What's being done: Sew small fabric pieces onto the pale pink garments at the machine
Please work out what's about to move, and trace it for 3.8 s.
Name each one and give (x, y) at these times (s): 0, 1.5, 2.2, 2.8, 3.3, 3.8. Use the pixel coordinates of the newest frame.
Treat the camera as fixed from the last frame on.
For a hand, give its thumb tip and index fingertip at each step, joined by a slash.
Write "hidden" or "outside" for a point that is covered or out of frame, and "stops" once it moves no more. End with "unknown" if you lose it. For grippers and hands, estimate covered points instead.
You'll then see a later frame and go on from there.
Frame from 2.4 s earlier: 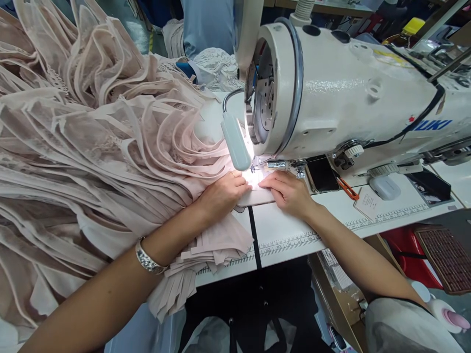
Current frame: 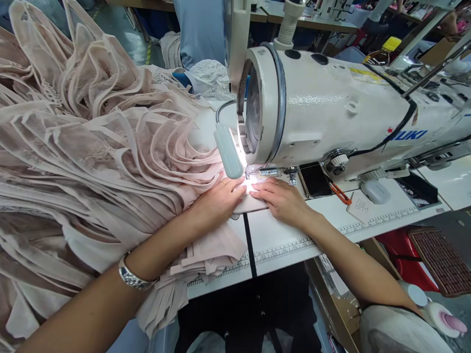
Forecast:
left hand: (237, 195)/(246, 193) (238, 182)/(237, 179) (241, 183)/(239, 175) (240, 182)/(239, 175) (240, 182)/(239, 176) (240, 183)/(235, 174)
right hand: (267, 194)/(249, 195) (267, 185)/(256, 182) (269, 189)/(252, 181) (262, 190)/(251, 179) stops

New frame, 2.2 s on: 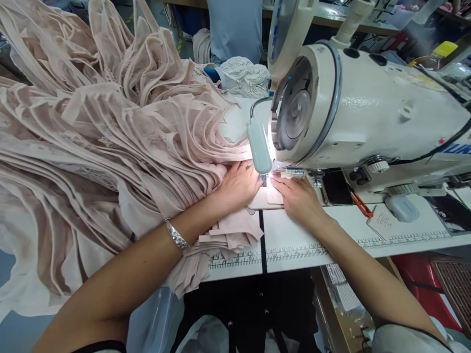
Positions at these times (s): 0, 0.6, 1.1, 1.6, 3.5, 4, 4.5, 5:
stack of pale pink garments: (107, 162) (107, 162) (107, 162) (107, 162) (150, 172) (94, 185) (107, 195) (105, 197)
pale pink lace garment: (263, 198) (262, 198) (262, 197) (262, 198) hidden (231, 156) stops
pale pink lace garment: hidden hidden hidden hidden hidden (243, 206) (249, 205) (253, 198)
left hand: (259, 180)/(258, 172) (259, 179)/(259, 172) (259, 179)/(258, 173) (258, 180)/(255, 171) (105, 277)/(95, 308) (210, 239)/(186, 252) (247, 240)/(243, 240) (266, 249)/(260, 258)
right hand: (286, 190)/(269, 180) (279, 190)/(269, 178) (278, 188)/(269, 177) (276, 188)/(269, 178) unknown

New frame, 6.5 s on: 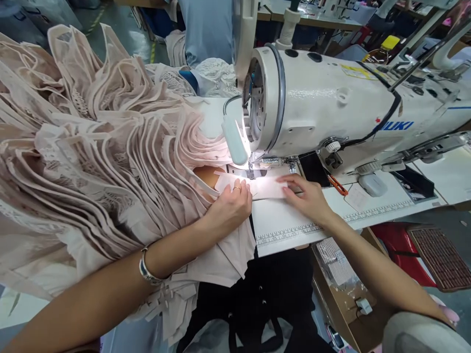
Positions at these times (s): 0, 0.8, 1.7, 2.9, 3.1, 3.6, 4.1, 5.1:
pale pink lace garment: (243, 185) (241, 184) (236, 182) (235, 180) (241, 184) (254, 189) stops
left hand: (241, 197)/(248, 187) (244, 198)/(252, 185) (240, 191)/(253, 183) (246, 196)/(255, 187) (243, 192)/(247, 195) (252, 194)/(259, 183) (250, 191)/(257, 181) (248, 188)/(256, 180)
right hand: (285, 188)/(277, 184) (275, 188)/(277, 195) (259, 179)/(262, 184) (259, 182)/(255, 185) (259, 186)/(251, 187) (272, 181)/(251, 175) (269, 179)/(249, 174) (268, 179)/(252, 176)

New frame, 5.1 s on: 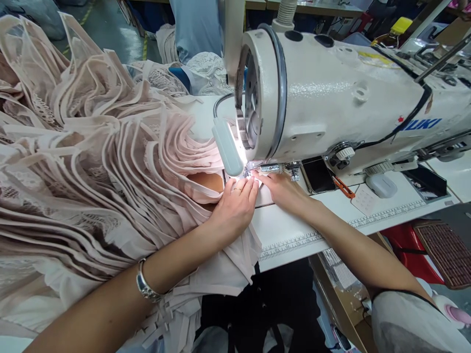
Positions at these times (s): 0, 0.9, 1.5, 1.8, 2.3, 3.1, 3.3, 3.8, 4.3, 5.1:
pale pink lace garment: (258, 194) (248, 198) (247, 199) (248, 199) (249, 198) (250, 198) (252, 198) stops
left hand: (247, 195)/(256, 185) (245, 187)/(246, 187) (242, 192)/(246, 196) (239, 193)/(247, 194) (238, 189)/(247, 190) (242, 184)/(242, 179) (245, 186)/(241, 188) (238, 187)/(242, 177) stops
right hand: (268, 183)/(251, 180) (272, 183)/(255, 182) (267, 191)/(253, 197) (268, 192)/(252, 195) (271, 190)/(250, 189) (267, 186)/(250, 180) (268, 185)/(251, 178) (272, 186)/(256, 181) (274, 188)/(253, 179) (272, 186)/(251, 176)

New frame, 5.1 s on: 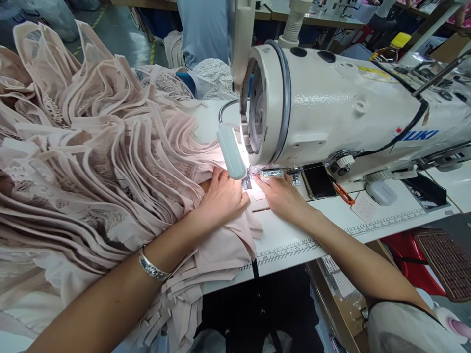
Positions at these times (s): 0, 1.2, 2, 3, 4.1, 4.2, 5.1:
stack of pale pink garments: (99, 186) (71, 207) (96, 189) stops
pale pink lace garment: (255, 201) (205, 166) hidden hidden hidden hidden hidden
pale pink lace garment: hidden (229, 193) (235, 190) (237, 193) (243, 192) (246, 195) (258, 197)
handwritten paper tag: (364, 206) (364, 206) (377, 210) hidden hidden hidden hidden
left hand: (241, 190)/(242, 182) (237, 286)/(225, 294) (237, 200)/(242, 200) (242, 207)/(253, 195) (242, 201)/(247, 203) (246, 203)/(249, 204) (251, 203)/(260, 192)
right hand: (272, 191)/(252, 180) (262, 206)/(248, 203) (387, 212)/(378, 210) (271, 195)/(267, 197) (260, 196)/(251, 196) (263, 194)/(250, 195) (269, 190)/(252, 188)

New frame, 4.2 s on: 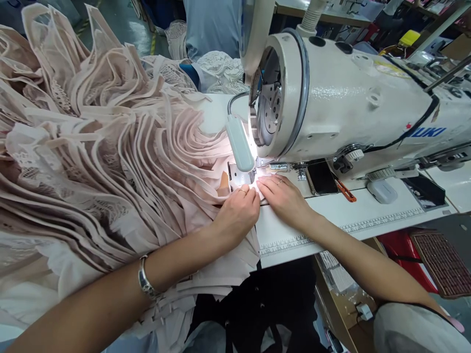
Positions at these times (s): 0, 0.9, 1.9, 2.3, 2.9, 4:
pale pink lace garment: (250, 189) (262, 192) (262, 192) (262, 191) (254, 196) (254, 197)
left hand: (250, 197)/(253, 199) (255, 197)/(263, 187) (254, 193)/(261, 183) (254, 193)/(261, 183) (246, 182)/(244, 186) (249, 188)/(251, 193)

